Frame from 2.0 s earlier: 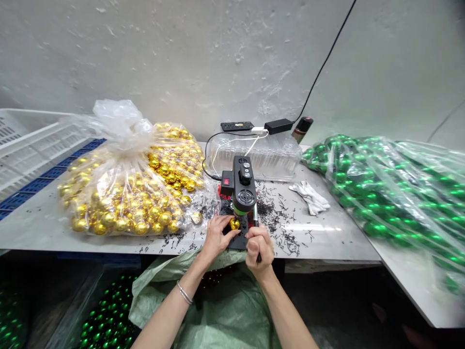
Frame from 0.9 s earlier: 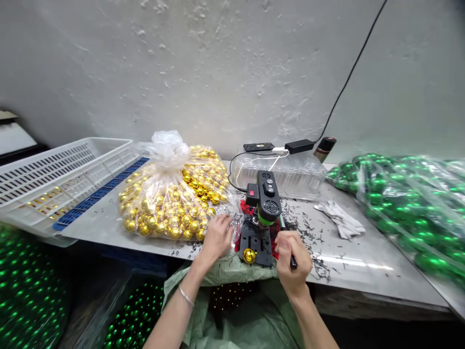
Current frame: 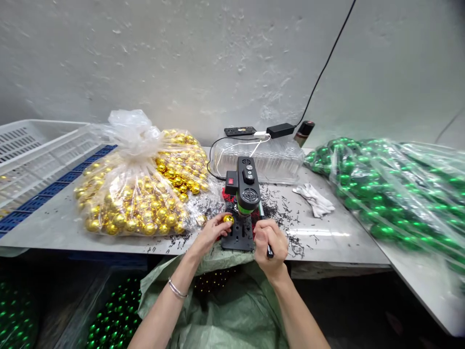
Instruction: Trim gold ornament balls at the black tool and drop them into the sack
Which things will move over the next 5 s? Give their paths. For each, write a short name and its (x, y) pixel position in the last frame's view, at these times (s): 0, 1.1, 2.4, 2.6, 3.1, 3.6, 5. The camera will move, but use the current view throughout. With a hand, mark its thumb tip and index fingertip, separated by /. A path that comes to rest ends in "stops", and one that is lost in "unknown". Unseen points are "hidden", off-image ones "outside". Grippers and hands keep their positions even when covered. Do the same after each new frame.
black trimming tool lever: (267, 242) (267, 244) (260, 242) (274, 235) (268, 242) (267, 242) (261, 243)
gold ornament ball: (228, 220) (237, 223) (240, 224) (237, 227) hidden hidden hidden
gold ornament ball: (201, 220) (201, 220) (201, 220) (201, 220) (202, 220) (209, 213) (239, 224)
left hand: (231, 222)/(232, 215) (240, 227)/(239, 220) (241, 229)/(240, 220) (239, 235)/(238, 224) (203, 212)/(204, 206) (214, 215)/(215, 209) (240, 229)/(238, 219)
right hand: (259, 230)/(255, 243) (258, 233)/(254, 244) (257, 239)/(250, 249) (264, 224)/(259, 239) (261, 229)/(256, 243) (261, 230)/(254, 243) (258, 240)/(251, 248)

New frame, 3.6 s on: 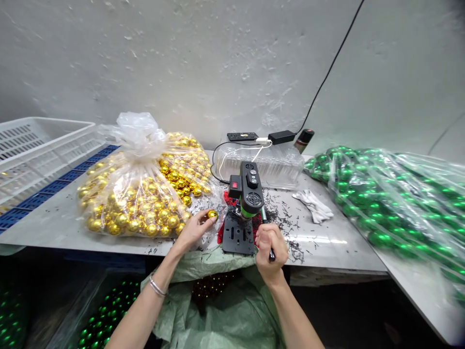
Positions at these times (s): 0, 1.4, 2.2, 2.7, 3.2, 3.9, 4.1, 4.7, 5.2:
gold ornament ball: (211, 215) (241, 227) (240, 228) (232, 260) hidden hidden hidden hidden hidden
gold ornament ball: hidden hidden hidden hidden (208, 198) (237, 225) (239, 228) stops
left hand: (216, 218)/(217, 212) (241, 233)/(240, 223) (241, 233)/(240, 223) (208, 208)/(209, 203) (213, 201)/(210, 195) (239, 231)/(236, 223) (240, 233)/(239, 224) stops
right hand: (264, 234)/(257, 246) (260, 244)/(253, 252) (262, 240)/(256, 251) (265, 232)/(260, 247) (266, 232)/(261, 246) (267, 228)/(262, 243) (267, 229)/(262, 243) (264, 236)/(258, 248) (260, 245)/(253, 253)

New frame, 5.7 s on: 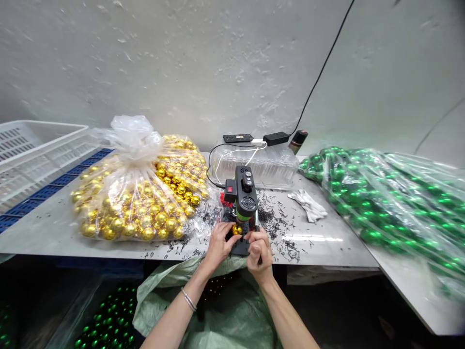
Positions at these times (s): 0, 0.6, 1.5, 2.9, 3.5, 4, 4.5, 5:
black trimming tool lever: (259, 246) (272, 239) (268, 244) stops
gold ornament ball: (237, 229) (227, 239) (217, 258) (205, 281) (144, 284) (153, 280) hidden hidden
left hand: (238, 233)/(237, 224) (231, 244)/(230, 232) (223, 262)/(220, 250) (205, 281)/(208, 267) (139, 284)/(140, 283) (154, 275)/(153, 271) unknown
right hand: (255, 245)/(249, 253) (265, 223)/(261, 240) (262, 229)/(256, 244) stops

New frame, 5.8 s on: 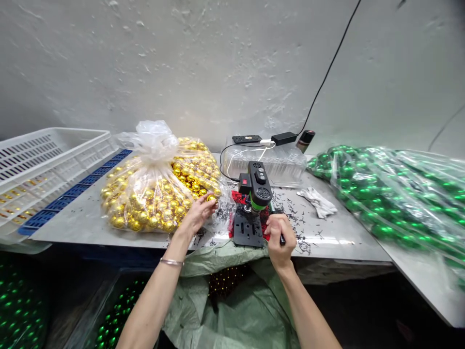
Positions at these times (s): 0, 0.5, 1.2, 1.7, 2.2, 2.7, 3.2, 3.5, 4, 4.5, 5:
gold ornament ball: (211, 200) (238, 222) (249, 223) (249, 222) (249, 223) (248, 298) hidden hidden hidden hidden hidden
gold ornament ball: (204, 209) (204, 209) (204, 209) (204, 209) (204, 209) (204, 209) (212, 212) (226, 219) (243, 226) (247, 224) (249, 225)
left hand: (215, 200)/(215, 194) (241, 222)/(240, 215) (250, 227)/(248, 219) (251, 228)/(248, 220) (251, 228)/(248, 219) (243, 254)/(242, 236) (214, 214)/(211, 206) (227, 213)/(227, 208) (247, 229)/(243, 221) (250, 228)/(248, 218) (251, 229)/(248, 220)
right hand: (274, 222)/(268, 235) (273, 222)/(269, 236) (272, 227)/(266, 237) (269, 235)/(263, 242) (270, 231)/(264, 241) (275, 219)/(272, 233) (275, 222)/(271, 233) (275, 222)/(271, 234) (273, 224)/(269, 234) (271, 226)/(270, 236) (271, 232)/(266, 240)

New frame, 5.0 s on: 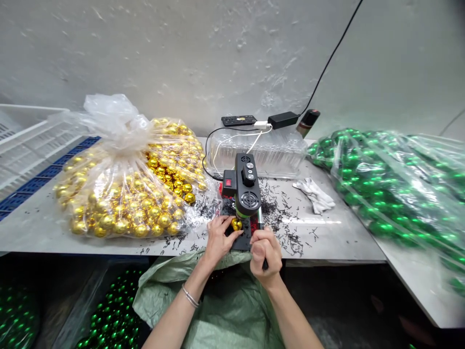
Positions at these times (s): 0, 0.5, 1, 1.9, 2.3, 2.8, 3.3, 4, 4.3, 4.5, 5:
black trimming tool lever: (264, 250) (260, 247) (274, 249) (269, 250) (269, 250) (264, 250) (258, 247) (269, 249) (269, 249) (270, 250) (278, 247)
gold ornament ball: (237, 224) (236, 223) (234, 244) hidden hidden hidden hidden hidden hidden hidden hidden
gold ornament ball: (190, 198) (190, 198) (190, 198) (218, 221) (234, 224) (237, 224) (236, 224) (216, 324) hidden hidden hidden
gold ornament ball: hidden hidden hidden hidden hidden hidden hidden hidden hidden (212, 208) (234, 222)
left hand: (239, 229)/(236, 219) (239, 229)/(236, 219) (239, 252)/(237, 230) (221, 216)/(220, 209) (235, 225)/(233, 215) (239, 227)/(236, 217) (238, 227)/(236, 218) (203, 212)/(207, 204) (197, 202)/(197, 196) (217, 210)/(216, 203) (238, 225)/(237, 216)
right hand: (258, 244)/(251, 253) (255, 248)/(249, 253) (265, 234)/(257, 247) (261, 237)/(254, 251) (259, 239)/(255, 253) (258, 243)/(252, 254) (254, 247)/(248, 253) (263, 236)/(255, 251) (262, 236)/(255, 251) (263, 235)/(255, 251) (269, 227)/(261, 246)

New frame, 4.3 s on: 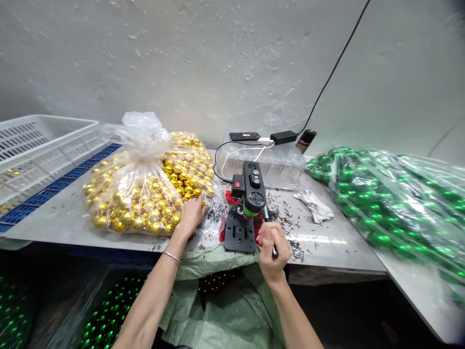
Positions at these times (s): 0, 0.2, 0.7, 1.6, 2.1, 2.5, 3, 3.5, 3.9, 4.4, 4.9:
black trimming tool lever: (272, 243) (274, 244) (280, 239) (265, 246) (262, 245) (280, 238) (274, 242) (273, 244) stops
gold ornament ball: hidden (220, 212) (239, 226) (242, 227) (241, 226) (239, 238) hidden hidden hidden hidden hidden
gold ornament ball: hidden hidden hidden hidden hidden hidden hidden (222, 217) (237, 227) (240, 227) (242, 227)
left hand: (206, 206)/(206, 201) (225, 212)/(223, 208) (243, 228)/(242, 221) (243, 232)/(242, 226) (242, 231)/(242, 224) (243, 245)/(241, 232) (215, 191)/(215, 194) (223, 213)/(224, 211) (239, 230)/(239, 221) (240, 231)/(241, 222) (243, 232)/(242, 222)
right hand: (267, 232)/(260, 245) (268, 231)/(261, 245) (273, 223)/(266, 239) (262, 244)/(255, 252) (259, 245)/(253, 251) (270, 224)/(265, 239) (267, 230)/(262, 244) (267, 231)/(261, 244) (265, 233)/(260, 245) (265, 234)/(260, 246) (264, 238)/(259, 248)

